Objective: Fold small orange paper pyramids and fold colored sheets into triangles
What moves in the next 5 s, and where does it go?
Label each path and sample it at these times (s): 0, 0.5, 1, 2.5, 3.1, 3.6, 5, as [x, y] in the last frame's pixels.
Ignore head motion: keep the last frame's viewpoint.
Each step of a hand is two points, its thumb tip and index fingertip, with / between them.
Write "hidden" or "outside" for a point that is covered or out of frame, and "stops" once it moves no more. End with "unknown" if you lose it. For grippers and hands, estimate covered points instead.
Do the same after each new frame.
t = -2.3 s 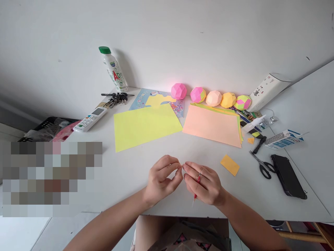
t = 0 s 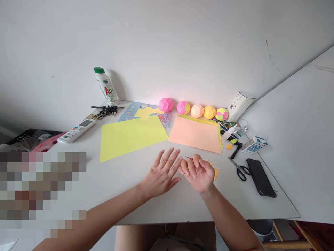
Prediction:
thin red pen: [195, 160] [191, 157] [186, 155] [217, 195] [223, 199] [232, 186] [180, 159]
yellow-green paper sheet: [133, 137] [133, 137] [133, 137] [153, 188] [184, 192] [194, 186] [199, 188]
small orange paper rectangle: [214, 171] [214, 171] [214, 171] [210, 169] [220, 171] [225, 169] [168, 163]
left hand: [179, 176]/[183, 160] [177, 173]/[177, 153] [165, 159]/[178, 150] [183, 235]/[182, 201] [147, 218]/[160, 199] [161, 239]/[168, 189] [177, 198]/[177, 182]
right hand: [200, 159]/[199, 169] [196, 156]/[199, 168] [198, 150]/[185, 149] [210, 187]/[208, 180] [214, 193]/[210, 185] [227, 182]/[224, 175] [179, 158]/[178, 161]

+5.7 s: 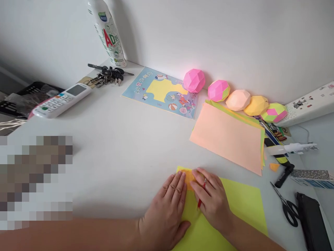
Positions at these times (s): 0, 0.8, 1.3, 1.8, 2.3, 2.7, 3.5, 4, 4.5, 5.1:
left hand: [189, 221]/[189, 185] [192, 227]/[189, 185] [194, 225]/[190, 186] [186, 197]/[185, 183] [177, 176]/[178, 184] [176, 177]/[176, 184] [176, 176]/[177, 183] [182, 202]/[182, 185] [182, 202]/[182, 182] [174, 187]/[177, 182]

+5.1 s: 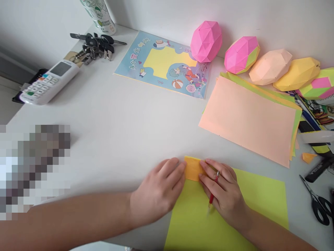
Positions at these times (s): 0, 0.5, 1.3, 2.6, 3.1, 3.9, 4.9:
thin red pen: [212, 195] [212, 196] [212, 196] [238, 183] [235, 182] stops
left hand: [181, 179]/[185, 174] [182, 171]/[191, 172] [183, 179]/[187, 179] [182, 185]/[204, 176] [183, 187]/[204, 177] stops
right hand: [209, 179]/[199, 177] [208, 178]/[199, 177] [210, 179]/[198, 178] [218, 168]/[220, 174] stops

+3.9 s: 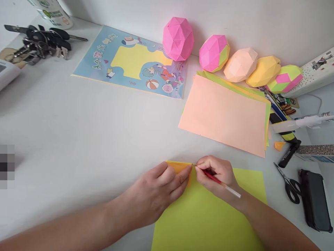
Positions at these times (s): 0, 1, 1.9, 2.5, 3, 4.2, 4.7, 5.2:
thin red pen: [217, 181] [217, 181] [219, 179] [223, 170] [265, 185] [212, 218] [211, 208] [198, 189]
small orange paper rectangle: [180, 169] [179, 169] [180, 169] [195, 188] [187, 187] [188, 186] [191, 185] [177, 169]
left hand: [167, 193]/[188, 179] [169, 194]/[188, 179] [169, 194]/[187, 179] [185, 230]/[203, 202] [175, 218]/[194, 198] [168, 215]/[181, 193] [163, 225]/[160, 208] [180, 199]/[178, 186]
right hand: [198, 169]/[202, 176] [198, 169]/[201, 175] [199, 167]/[204, 173] [204, 162]/[209, 165] [251, 176]/[231, 168] [203, 202]/[197, 208] [202, 194]/[197, 202] [188, 177]/[178, 181]

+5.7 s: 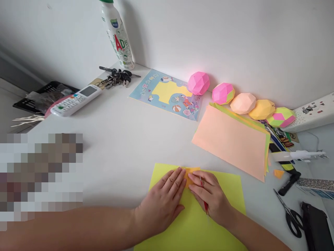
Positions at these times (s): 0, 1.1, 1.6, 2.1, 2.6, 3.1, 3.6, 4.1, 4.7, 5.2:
left hand: [185, 205]/[188, 180] [189, 215]/[185, 183] [188, 214]/[184, 183] [188, 213]/[182, 182] [187, 209]/[182, 182] [187, 210]/[183, 182] [186, 207]/[186, 183] [185, 208]/[188, 184] [185, 210]/[187, 183] [174, 185]/[182, 185]

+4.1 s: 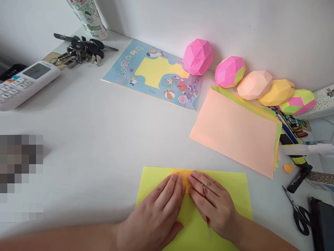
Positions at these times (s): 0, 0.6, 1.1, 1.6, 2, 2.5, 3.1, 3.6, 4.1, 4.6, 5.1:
thin red pen: [207, 212] [207, 212] [208, 210] [208, 211] [223, 209] [224, 186] stops
left hand: [183, 219]/[186, 189] [183, 220]/[185, 188] [168, 195]/[179, 193] [173, 200]/[183, 190] [180, 213]/[183, 190] [186, 223]/[192, 187] stops
right hand: [201, 197]/[188, 190] [200, 195]/[188, 191] [198, 192]/[188, 190] [198, 192]/[188, 191] [207, 191]/[196, 190] [206, 174]/[205, 179] [204, 175]/[209, 183] stops

